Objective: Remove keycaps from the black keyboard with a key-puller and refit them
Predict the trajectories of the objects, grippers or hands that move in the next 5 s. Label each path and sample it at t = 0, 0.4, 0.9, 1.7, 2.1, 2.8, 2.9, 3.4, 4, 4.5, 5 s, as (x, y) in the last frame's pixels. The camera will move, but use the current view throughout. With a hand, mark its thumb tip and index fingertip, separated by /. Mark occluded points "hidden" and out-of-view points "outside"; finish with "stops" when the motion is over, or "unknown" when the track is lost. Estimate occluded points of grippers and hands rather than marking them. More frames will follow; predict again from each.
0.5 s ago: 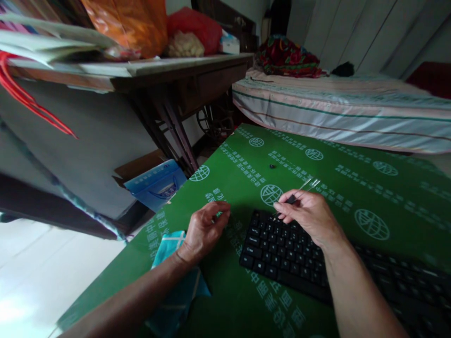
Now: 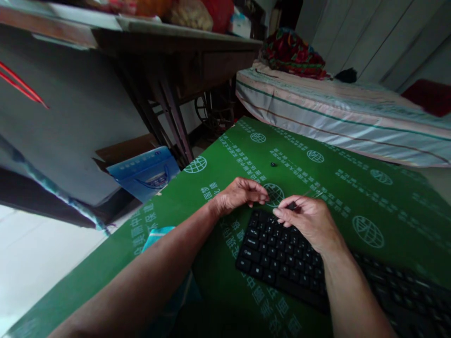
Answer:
wire key puller with black handle: (292, 207) (287, 211) (286, 210) (278, 216) (278, 215) (286, 208) (287, 207) (295, 204) (296, 204) (305, 200) (310, 197)
black keycap: hidden hidden hidden hidden hidden hidden hidden (278, 215) (275, 214) (265, 197) (273, 180)
left hand: (266, 197)/(269, 197) (266, 220)/(274, 213) (268, 227)/(278, 222) (276, 226)/(276, 227) (275, 226)/(275, 226) (277, 222)/(273, 225) (277, 222)/(274, 225) (279, 223)/(278, 223) (274, 219)/(277, 218) (268, 202)/(266, 201) (272, 183)/(273, 185)
right hand: (274, 211)/(277, 210) (271, 217)/(275, 215) (270, 216)/(275, 217) (265, 222)/(269, 223) (266, 220)/(270, 221) (272, 212)/(276, 214) (272, 212)/(277, 213) (279, 208)/(284, 208) (280, 208)/(283, 207) (287, 199)/(292, 200) (293, 192)/(295, 197)

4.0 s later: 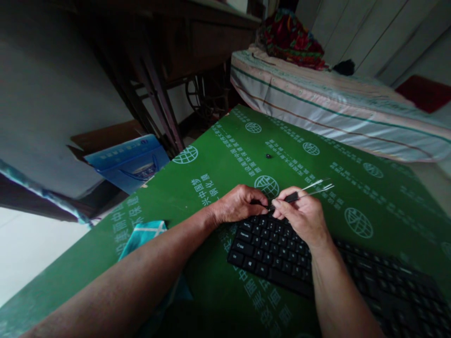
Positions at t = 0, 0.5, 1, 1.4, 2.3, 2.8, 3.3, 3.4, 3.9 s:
wire key puller with black handle: (291, 197) (300, 193) (305, 190) (307, 189) (301, 191) stops
black keycap: (268, 207) (259, 190) (269, 173) (265, 159) (265, 155) stops
left hand: (268, 213)/(271, 211) (261, 195)/(260, 194) (266, 176)/(267, 177) (268, 165)/(269, 163) (267, 161)/(270, 158) stops
right hand: (274, 202)/(278, 200) (282, 192)/(286, 194) (288, 185)/(290, 190) (292, 183)/(291, 189) (286, 185)/(286, 192) stops

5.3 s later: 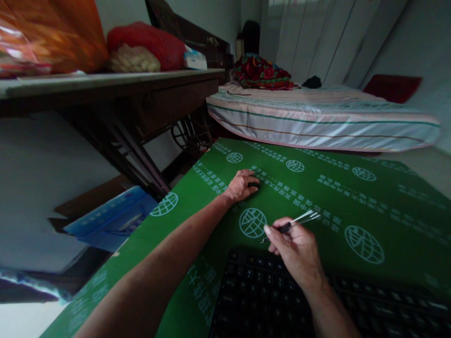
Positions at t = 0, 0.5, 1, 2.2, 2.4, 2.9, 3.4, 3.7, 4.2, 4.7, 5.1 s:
wire key puller with black handle: (285, 227) (285, 227) (291, 225) (275, 249) (273, 249) (272, 250) (273, 252) (276, 250) (277, 252) (279, 253) (282, 251)
left hand: (256, 190)/(259, 184) (256, 190)/(259, 184) (236, 197)/(239, 196) (250, 277)/(256, 263) (253, 278)/(262, 267) (270, 268)/(268, 269) (270, 266)/(267, 272) (271, 266)/(270, 271) (271, 266)/(271, 269) (272, 267)/(269, 268) (273, 265)/(272, 260)
right hand: (266, 227)/(270, 232) (266, 228)/(271, 233) (272, 224)/(276, 227) (260, 257)/(265, 262) (258, 258)/(263, 263) (257, 258)/(263, 261) (260, 257)/(265, 264) (261, 255)/(267, 262) (261, 256)/(269, 267) (262, 258)/(270, 268) (265, 252)/(272, 259)

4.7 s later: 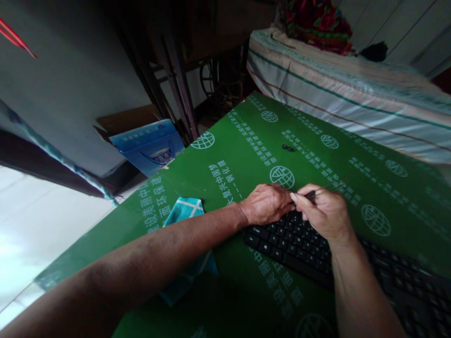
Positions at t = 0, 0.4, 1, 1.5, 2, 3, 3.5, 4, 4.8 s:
wire key puller with black handle: (310, 195) (314, 193) (317, 190) (320, 189) (334, 185) (299, 196) (311, 168) (304, 151) (299, 148)
black keycap: hidden hidden (292, 203) (290, 201) (287, 192) (281, 190) (298, 167) (295, 151) (291, 149)
left hand: (294, 207)/(288, 209) (296, 205)/(292, 204) (291, 208)/(293, 204) (286, 206)/(293, 204) (288, 198)/(289, 196) (283, 197)/(284, 192) (279, 190)/(279, 179) (274, 187)/(275, 182) (274, 188)/(275, 183)
right hand: (294, 196)/(297, 205) (298, 192)/(300, 199) (300, 188)/(300, 194) (303, 186)/(303, 193) (322, 179)/(313, 187) (287, 195)/(281, 192) (298, 172)/(298, 172) (295, 155)/(295, 155) (292, 154)/(291, 152)

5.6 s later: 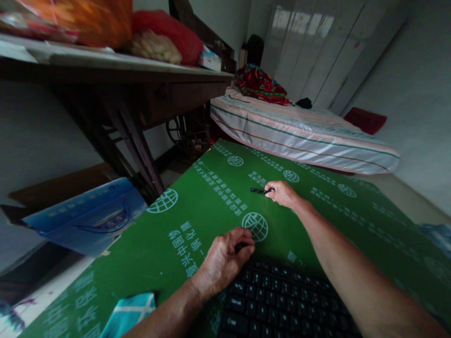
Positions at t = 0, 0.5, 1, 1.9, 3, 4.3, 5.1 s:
wire key puller with black handle: (271, 190) (271, 189) (271, 189) (310, 197) (306, 258) (290, 261) (291, 259)
left hand: (253, 248)/(254, 241) (253, 247)/(253, 240) (254, 247)/(253, 239) (255, 247)/(254, 239) (261, 252)/(263, 249) (260, 253)/(262, 251) (275, 271)/(285, 266)
right hand: (266, 196)/(265, 194) (265, 196)/(264, 193) (265, 195)/(264, 194) (302, 188)/(297, 204) (288, 262)/(290, 263) (275, 258)/(281, 271) (285, 262)/(283, 255)

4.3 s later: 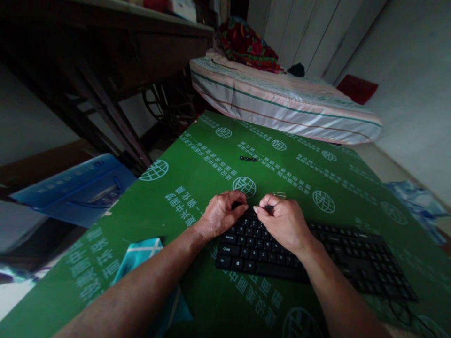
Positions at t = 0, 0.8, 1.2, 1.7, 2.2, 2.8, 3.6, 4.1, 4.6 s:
wire key puller with black handle: (269, 208) (270, 207) (280, 203) (284, 200) (284, 204) (291, 199) (276, 215) (274, 214) (274, 211)
black keycap: hidden hidden hidden (263, 213) (259, 213) (257, 203) (255, 204) stops
left hand: (245, 206)/(247, 205) (257, 217)/(266, 213) (261, 218)/(264, 220) (262, 218)/(263, 216) (262, 220)/(263, 216) (261, 211)/(261, 203) (261, 211)/(258, 204) (256, 209)/(257, 205) (256, 207)/(254, 203)
right hand: (257, 208)/(262, 216) (265, 210)/(264, 206) (269, 208)/(271, 206) (265, 205)/(272, 206) (266, 205)/(272, 208) (275, 193)/(270, 190) (262, 211)/(252, 205) (258, 210)/(252, 204) (257, 208)/(252, 206)

